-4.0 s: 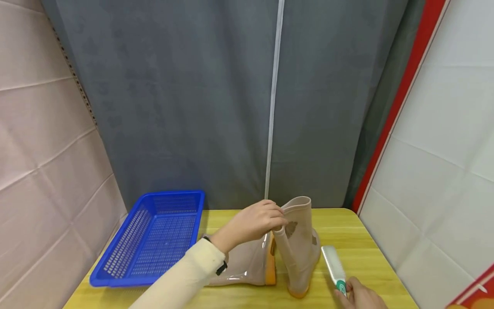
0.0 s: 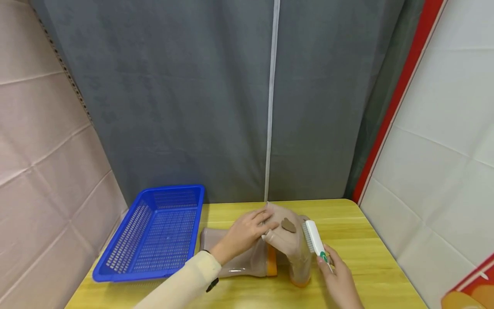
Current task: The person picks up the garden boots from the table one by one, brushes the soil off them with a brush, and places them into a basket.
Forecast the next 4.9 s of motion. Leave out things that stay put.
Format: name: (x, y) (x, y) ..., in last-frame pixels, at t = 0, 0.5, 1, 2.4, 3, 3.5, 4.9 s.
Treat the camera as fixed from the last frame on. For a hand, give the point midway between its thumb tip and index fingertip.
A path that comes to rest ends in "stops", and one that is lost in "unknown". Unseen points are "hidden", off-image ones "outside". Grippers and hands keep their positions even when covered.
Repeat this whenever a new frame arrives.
beige rubber boot with orange sole: hidden (294, 246) (294, 251) stops
white brush with green handle: hidden (307, 231) (298, 238) (288, 244) (289, 245) (295, 242) (289, 243)

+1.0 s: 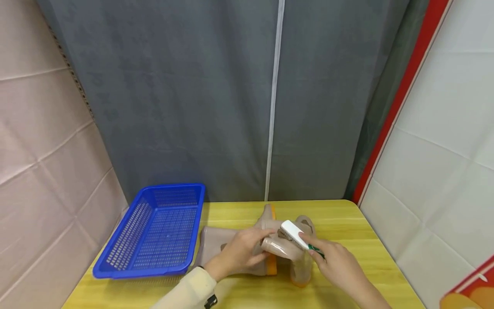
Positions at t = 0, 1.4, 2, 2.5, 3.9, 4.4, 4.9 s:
white brush with green handle: (299, 237) (288, 243) (290, 244) (295, 241) (290, 243) (291, 239) (300, 240)
left hand: (273, 248) (281, 269) (280, 273) (279, 271) (282, 274) (278, 276) (277, 276)
right hand: (303, 246) (293, 251) (297, 249) (304, 247) (297, 246) (301, 244) (308, 243)

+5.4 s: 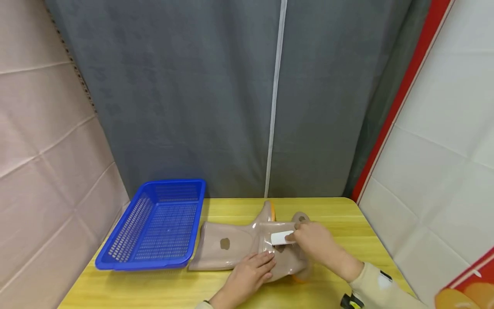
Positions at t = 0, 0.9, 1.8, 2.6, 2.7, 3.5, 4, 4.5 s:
white brush with green handle: (287, 238) (287, 237) (286, 237) (287, 241) (285, 241) (290, 246) (295, 252) (292, 254)
right hand: (292, 243) (293, 241) (297, 239) (295, 244) (294, 246) (297, 251) (302, 259) (299, 269)

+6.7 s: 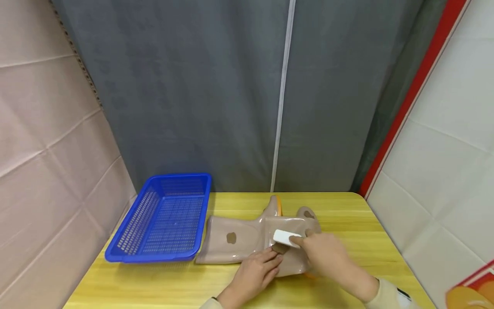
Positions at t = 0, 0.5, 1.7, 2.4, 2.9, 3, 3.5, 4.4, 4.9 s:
white brush with green handle: (289, 239) (307, 236) (295, 226) (295, 227) (303, 217) (293, 221) (294, 238) (303, 251) (296, 233)
right hand: (299, 252) (312, 247) (305, 238) (305, 234) (309, 227) (304, 233) (306, 243) (314, 256) (307, 241)

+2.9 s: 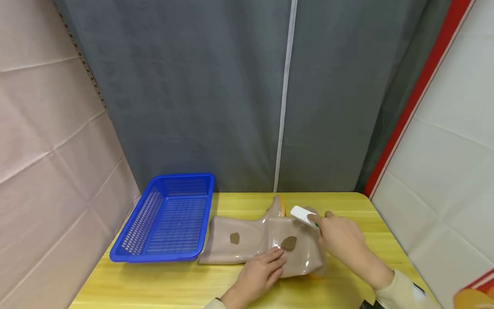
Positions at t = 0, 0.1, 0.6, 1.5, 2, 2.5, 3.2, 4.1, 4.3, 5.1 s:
white brush with green handle: (306, 217) (297, 221) (298, 238) (307, 252) (300, 233) (312, 263) (309, 251) (295, 241) (303, 247) (314, 247)
right hand: (313, 228) (308, 234) (310, 244) (318, 257) (311, 241) (323, 267) (319, 263) (305, 252) (310, 260) (325, 264)

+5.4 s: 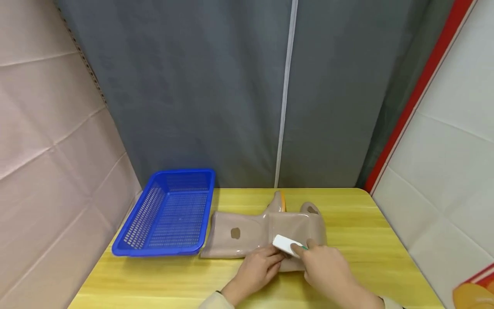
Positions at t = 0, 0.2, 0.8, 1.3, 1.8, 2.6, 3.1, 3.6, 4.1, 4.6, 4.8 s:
white brush with green handle: (290, 247) (301, 252) (296, 254) (312, 251) (300, 256) (298, 249) (299, 267) (299, 276) (307, 290) (297, 286) (306, 250)
right hand: (302, 258) (313, 265) (310, 266) (321, 267) (312, 267) (310, 256) (313, 277) (313, 289) (318, 299) (310, 291) (322, 263)

